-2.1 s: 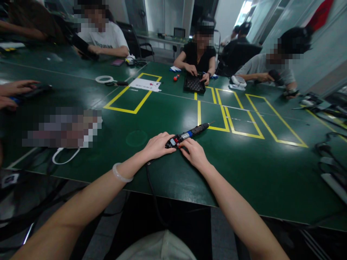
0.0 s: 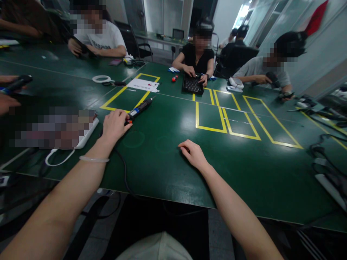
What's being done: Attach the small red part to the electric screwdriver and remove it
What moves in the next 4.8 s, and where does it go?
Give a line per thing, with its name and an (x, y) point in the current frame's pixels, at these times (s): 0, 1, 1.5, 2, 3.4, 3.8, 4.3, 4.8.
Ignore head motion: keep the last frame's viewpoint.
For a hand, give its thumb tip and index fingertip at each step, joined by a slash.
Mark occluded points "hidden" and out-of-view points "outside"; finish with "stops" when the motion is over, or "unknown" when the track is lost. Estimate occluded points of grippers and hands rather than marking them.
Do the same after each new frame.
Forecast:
black and blue electric screwdriver: (136, 112) (135, 112) (135, 112) (135, 112) (148, 115) (171, 127) (184, 136) (185, 137)
small red part: (129, 121) (178, 146) (178, 144) (177, 147) (176, 148) (176, 146) (176, 145) (175, 143)
left hand: (132, 124)/(129, 120) (180, 142)/(183, 137) (178, 147)/(178, 144) (176, 149)/(177, 147) (142, 130)/(137, 123) (161, 140)/(160, 130) (172, 150)/(173, 139) (172, 150)/(173, 139)

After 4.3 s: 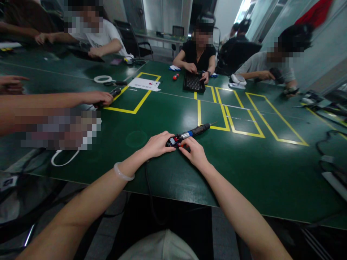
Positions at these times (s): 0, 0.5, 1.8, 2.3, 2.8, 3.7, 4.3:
black and blue electric screwdriver: (187, 135) (188, 136) (144, 114) (133, 110) stops
small red part: (178, 144) (178, 142) (133, 121) (124, 119) (133, 114) (181, 145) (180, 144)
left hand: (175, 149)/(175, 138) (175, 149)/(176, 137) (136, 124)/(128, 118) (126, 122)/(120, 115) (135, 117)/(134, 114) (181, 146)/(179, 145) (177, 142)/(177, 137)

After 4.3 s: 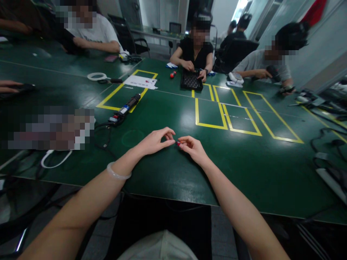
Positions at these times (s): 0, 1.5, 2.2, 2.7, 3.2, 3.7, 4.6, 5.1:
black and blue electric screwdriver: (125, 110) (151, 114) (183, 132) (184, 133) (184, 133) (184, 132) (143, 115) (129, 108)
small red part: (178, 143) (179, 142) (176, 144) (173, 140) (173, 140) (171, 139) (133, 122) (122, 118)
left hand: (174, 142)/(175, 137) (148, 130)/(141, 123) (170, 146)/(170, 134) (170, 148)/(172, 136) (172, 148)/(172, 135) (173, 144)/(169, 136) (137, 125)/(129, 120) (128, 120)/(115, 111)
right hand: (179, 146)/(178, 141) (180, 145)/(182, 141) (176, 147)/(178, 146) (174, 147)/(175, 146) (176, 145)/(174, 145) (177, 145)/(174, 144) (179, 147)/(178, 148) (179, 147)/(178, 148)

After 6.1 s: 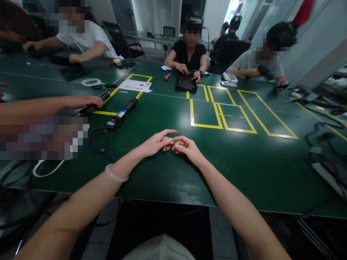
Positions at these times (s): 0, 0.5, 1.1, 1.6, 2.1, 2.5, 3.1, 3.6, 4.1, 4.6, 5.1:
black and blue electric screwdriver: (123, 113) (123, 113) (123, 113) (123, 113) (123, 114) (132, 115) (172, 129) (181, 134) (182, 133) (175, 130) (139, 117)
small red part: (172, 144) (174, 146) (174, 143) (174, 143) (176, 143) (173, 143) (174, 144) (173, 144) (172, 141) (162, 137) (129, 125)
left hand: (174, 140)/(177, 132) (174, 145)/(173, 146) (173, 146)/(173, 143) (155, 128)/(153, 123) (124, 128)/(112, 126) (132, 130)/(122, 126) (164, 143)/(160, 133) (170, 148)/(168, 138) (174, 146)/(169, 137) (163, 142)/(160, 131) (134, 129)/(124, 123)

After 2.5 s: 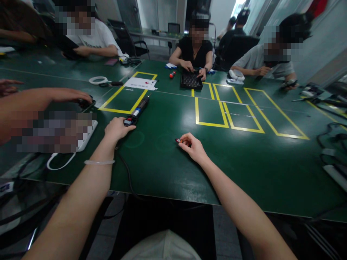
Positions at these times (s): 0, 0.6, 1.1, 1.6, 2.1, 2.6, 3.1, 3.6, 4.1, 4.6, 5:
black and blue electric screwdriver: (137, 112) (177, 127) (186, 131) (187, 131) (180, 128) (144, 115) (130, 111) stops
small red part: (178, 141) (178, 142) (177, 141) (176, 139) (167, 135) (134, 122) (124, 120) (123, 114) (172, 134) (178, 143) (180, 142)
left hand: (136, 127)/(127, 123) (168, 141)/(165, 131) (174, 146)/(173, 135) (179, 144)/(173, 134) (168, 139)/(165, 128) (139, 126)/(129, 120) (128, 122)/(118, 114) (128, 118)/(124, 115) (174, 132)/(177, 130) (180, 139)/(183, 136) (181, 142)/(179, 142)

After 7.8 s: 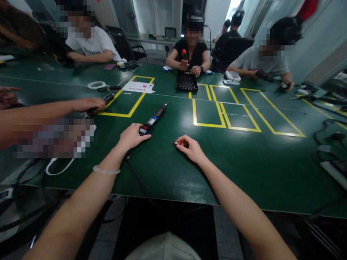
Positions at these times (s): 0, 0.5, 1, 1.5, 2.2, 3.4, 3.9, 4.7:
black and blue electric screwdriver: (153, 120) (180, 133) (183, 135) (183, 133) (152, 119) (137, 114) stops
small red part: (176, 143) (175, 144) (173, 143) (172, 141) (141, 127) (132, 116) (175, 143) (176, 143)
left hand: (151, 135)/(143, 127) (171, 149)/(169, 137) (174, 150)/(171, 139) (174, 146)/(169, 137) (145, 130)/(140, 123) (134, 116)/(134, 115) (177, 140)/(179, 131) (173, 141)/(171, 137)

